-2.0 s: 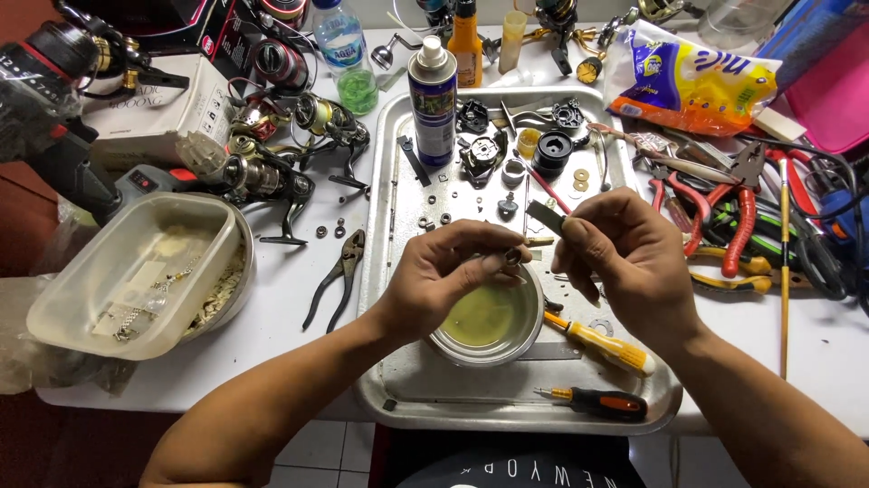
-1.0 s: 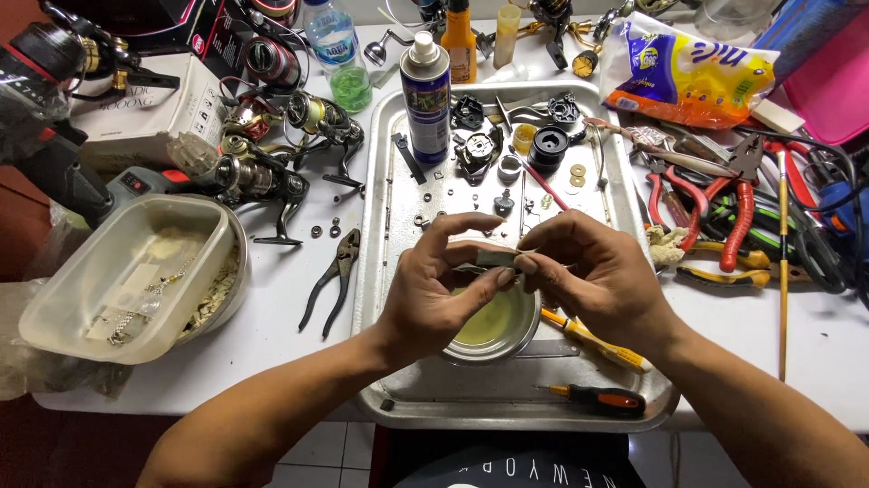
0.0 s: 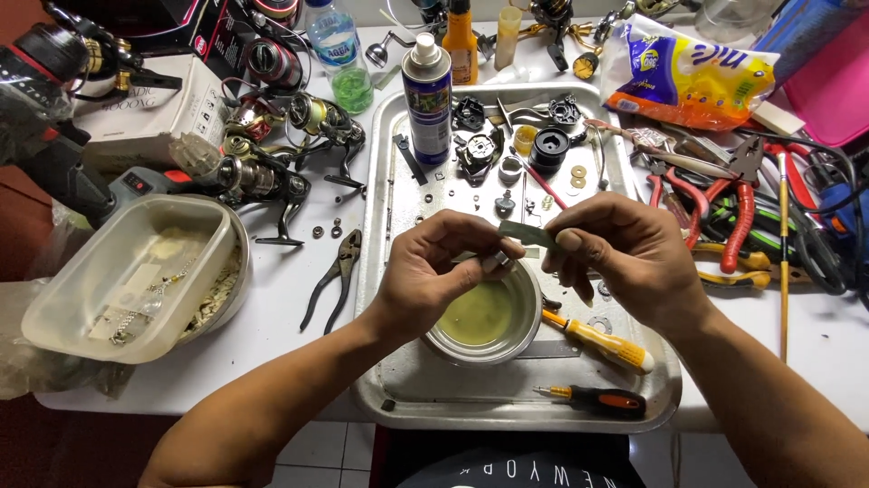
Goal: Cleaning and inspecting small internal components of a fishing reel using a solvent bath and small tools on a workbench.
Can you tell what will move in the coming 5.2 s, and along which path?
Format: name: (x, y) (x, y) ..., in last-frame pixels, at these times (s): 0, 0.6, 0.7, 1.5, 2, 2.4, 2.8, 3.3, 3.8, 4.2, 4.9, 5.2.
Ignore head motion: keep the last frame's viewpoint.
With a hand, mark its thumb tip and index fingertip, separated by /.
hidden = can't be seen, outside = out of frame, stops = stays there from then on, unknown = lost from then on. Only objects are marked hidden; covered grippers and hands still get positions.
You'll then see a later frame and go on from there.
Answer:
small gray-green sandpaper strip: (527, 236) (513, 256) (511, 262) (493, 291) (495, 292) (494, 289) (493, 284) (492, 281) (490, 280) (504, 259) (497, 285) (494, 281)
small metal ring sleeve: hidden (504, 269) (509, 276) hidden hidden hidden hidden hidden hidden (516, 277) (516, 282) (516, 285)
left hand: (499, 260)/(501, 230) (498, 267)/(501, 250) (502, 270)/(504, 250) (509, 283)/(513, 273) (512, 283)/(511, 273) (510, 284)/(511, 277) (510, 287)/(509, 280) (507, 290)/(507, 282) (510, 280)/(513, 267) (519, 291)/(527, 260) (522, 308)/(523, 281) (520, 299)/(519, 275)
right hand: (564, 238)/(550, 225) (548, 264)/(538, 246) (546, 269)/(535, 250) (525, 282)/(521, 271) (525, 284)/(521, 270) (525, 284)/(524, 272) (524, 285)/(525, 274) (521, 288)/(522, 276) (517, 279)/(519, 269) (534, 267)/(533, 259) (522, 286)/(527, 281) (523, 276)/(523, 273)

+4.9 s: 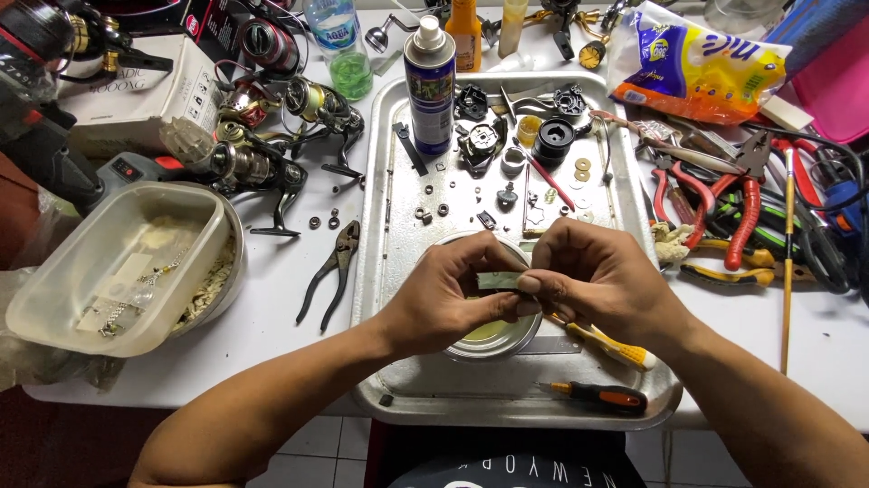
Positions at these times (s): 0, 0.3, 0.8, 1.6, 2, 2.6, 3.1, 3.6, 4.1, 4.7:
small gray-green sandpaper strip: (500, 281) (497, 277) (504, 273) (498, 280) (498, 280) (532, 249) (527, 256) (528, 251) (532, 260) (532, 285)
small metal ring sleeve: (520, 278) (520, 281) (520, 285) hidden hidden hidden (510, 277) (516, 279) (518, 290) (506, 300)
right hand: (526, 282)/(531, 277) (526, 271)/(526, 269) (528, 273)/(530, 267) (525, 276)/(535, 276) (525, 277)/(534, 276) (545, 266)/(542, 255) (541, 262)/(534, 247) (540, 254)/(530, 242) (551, 256)/(539, 245) (564, 308)/(552, 299)

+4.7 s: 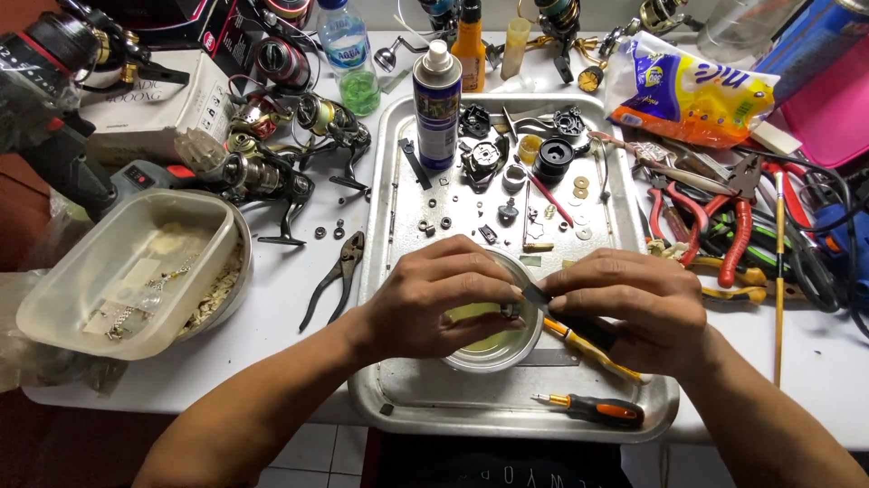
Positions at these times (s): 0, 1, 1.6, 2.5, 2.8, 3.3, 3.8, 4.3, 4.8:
small gray-green sandpaper strip: (535, 296) (544, 320) (546, 315) (527, 278) (506, 269) (508, 262) (504, 261) (506, 257) (512, 266)
small metal ring sleeve: (509, 310) (506, 313) (505, 301) (512, 288) hidden hidden hidden hidden hidden
left hand: (522, 317)/(525, 303) (511, 337)/(519, 304) (509, 322)/(513, 292) (521, 308)/(519, 281) (514, 295)/(514, 267) (513, 286)/(510, 265) (511, 285)/(507, 264) (503, 270)/(503, 249) (514, 287)/(517, 255)
right hand: (566, 319)/(554, 310) (545, 300)/(530, 292) (555, 247)/(539, 244) (529, 282)/(531, 273) (526, 280)/(506, 267) (536, 275)/(506, 260) (532, 272)/(500, 259) (549, 269)/(522, 250) (542, 280)/(524, 251)

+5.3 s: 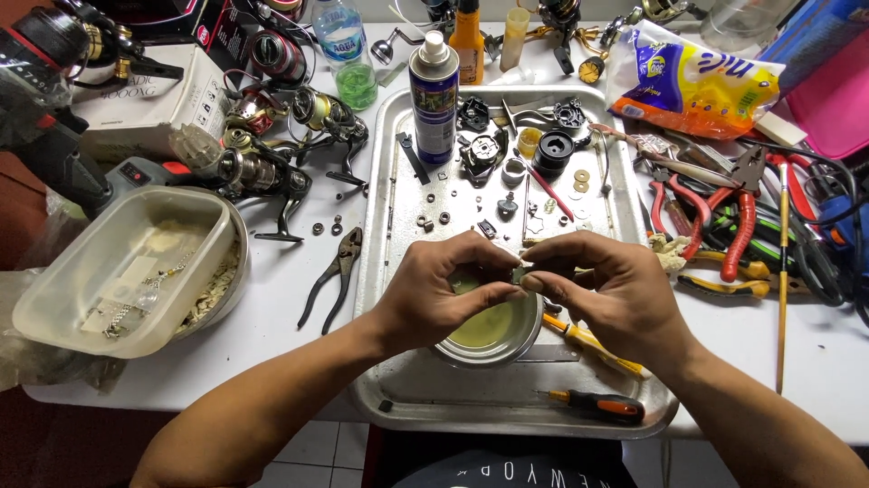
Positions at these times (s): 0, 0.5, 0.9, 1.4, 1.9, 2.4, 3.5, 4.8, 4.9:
left hand: (520, 293)/(522, 265) (520, 293)/(520, 270) (521, 297)/(521, 274) (525, 302)/(524, 278) (525, 306)/(523, 280) (525, 304)/(523, 278) (523, 310)/(518, 287) (526, 304)/(524, 282) (523, 303)/(522, 279)
right hand: (531, 280)/(523, 253) (528, 282)/(524, 269) (528, 287)/(525, 276) (529, 287)/(527, 279) (530, 289)/(529, 284) (531, 292)/(531, 287) (533, 293)/(527, 285) stops

